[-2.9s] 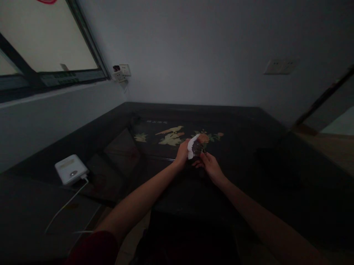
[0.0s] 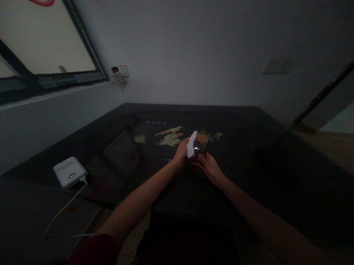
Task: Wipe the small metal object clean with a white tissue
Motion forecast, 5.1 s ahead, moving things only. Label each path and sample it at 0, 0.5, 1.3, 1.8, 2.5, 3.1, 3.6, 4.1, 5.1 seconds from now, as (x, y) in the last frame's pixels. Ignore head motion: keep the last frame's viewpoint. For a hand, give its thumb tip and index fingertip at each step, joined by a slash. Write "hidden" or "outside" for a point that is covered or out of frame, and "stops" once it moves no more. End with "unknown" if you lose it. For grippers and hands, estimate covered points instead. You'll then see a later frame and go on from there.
white tissue: (191, 145) (196, 149) (189, 147) (192, 147) (188, 143) (202, 156) (188, 147) (192, 148) (187, 146)
left hand: (190, 138)/(197, 140) (192, 140)/(197, 143) (192, 139)/(198, 143) (192, 138)/(194, 145) (189, 135)/(199, 143) (200, 149)/(203, 150) (191, 137)/(199, 143) (190, 138)/(196, 143) (191, 140)/(200, 145)

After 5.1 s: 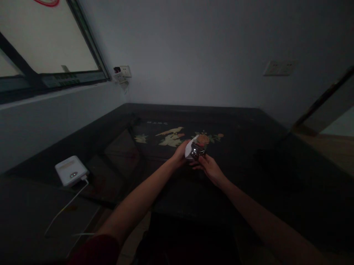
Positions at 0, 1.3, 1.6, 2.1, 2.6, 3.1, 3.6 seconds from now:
white tissue: (189, 147) hidden (188, 145) (204, 155) (197, 151) (190, 147) (202, 153)

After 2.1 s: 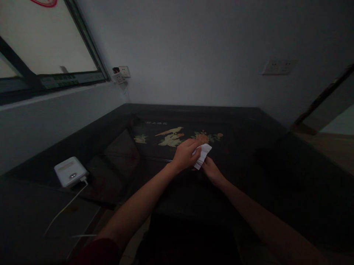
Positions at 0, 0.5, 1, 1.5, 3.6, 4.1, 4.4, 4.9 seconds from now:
white tissue: (203, 155) (196, 151) (189, 147) (201, 153) (192, 147) (197, 151) (192, 148) (195, 145)
right hand: (195, 158)/(192, 156) (197, 157)/(193, 155) (197, 157)/(193, 156) (195, 157)/(192, 155) (197, 156)/(194, 155) (195, 158)/(194, 157) (197, 157)/(198, 150) (205, 152)/(201, 149)

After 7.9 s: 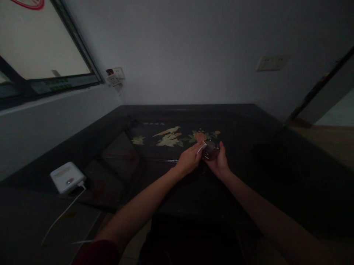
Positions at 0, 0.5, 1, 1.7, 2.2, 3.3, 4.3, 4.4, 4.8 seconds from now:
white tissue: (202, 147) (213, 156) (203, 148) (213, 158) (205, 151) (202, 150) (203, 152) (204, 155) (210, 156)
left hand: (201, 152)/(207, 144) (210, 163)/(219, 154) (201, 152)/(207, 142) (210, 163)/(219, 154) (203, 152)/(207, 144) (202, 152)/(203, 154) (202, 152)/(200, 155) (202, 153)/(200, 157) (207, 158)/(211, 152)

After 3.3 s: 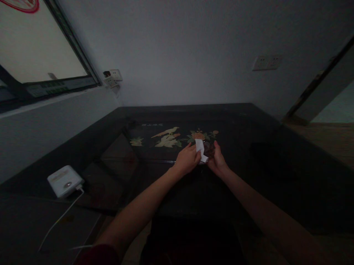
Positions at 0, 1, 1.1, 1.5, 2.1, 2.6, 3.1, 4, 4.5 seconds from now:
white tissue: (201, 150) (201, 151) (202, 154) (209, 156) (203, 153) (209, 156) (201, 151) (202, 151) (205, 151)
left hand: (200, 152)/(202, 154) (200, 152)/(198, 155) (200, 152)/(198, 157) (206, 157)/(209, 152) (200, 152)/(197, 156) (205, 156)/(209, 150) (200, 155)/(202, 155) (202, 155)/(203, 153) (205, 157)/(209, 149)

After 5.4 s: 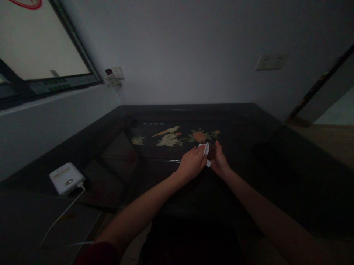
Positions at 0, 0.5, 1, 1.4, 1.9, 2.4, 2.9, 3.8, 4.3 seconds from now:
white tissue: (206, 151) (211, 152) (198, 147) (203, 151) (210, 147) (199, 145) (207, 151) (202, 151) (204, 154)
small shiny metal cup: (211, 152) (208, 152) (204, 153) (212, 149) (212, 150) (213, 151) (213, 152) (225, 140) (217, 145)
left hand: (206, 156)/(207, 149) (207, 158)/(215, 147) (197, 145)/(200, 149) (204, 152)/(207, 146) (211, 158)/(214, 144) (205, 149)/(206, 141) (210, 157)/(213, 147) (196, 149)/(197, 147) (198, 151)/(200, 148)
right hand: (215, 142)/(207, 145) (213, 142)/(206, 145) (208, 144)/(201, 147) (218, 142)/(207, 145) (212, 142)/(204, 144) unknown

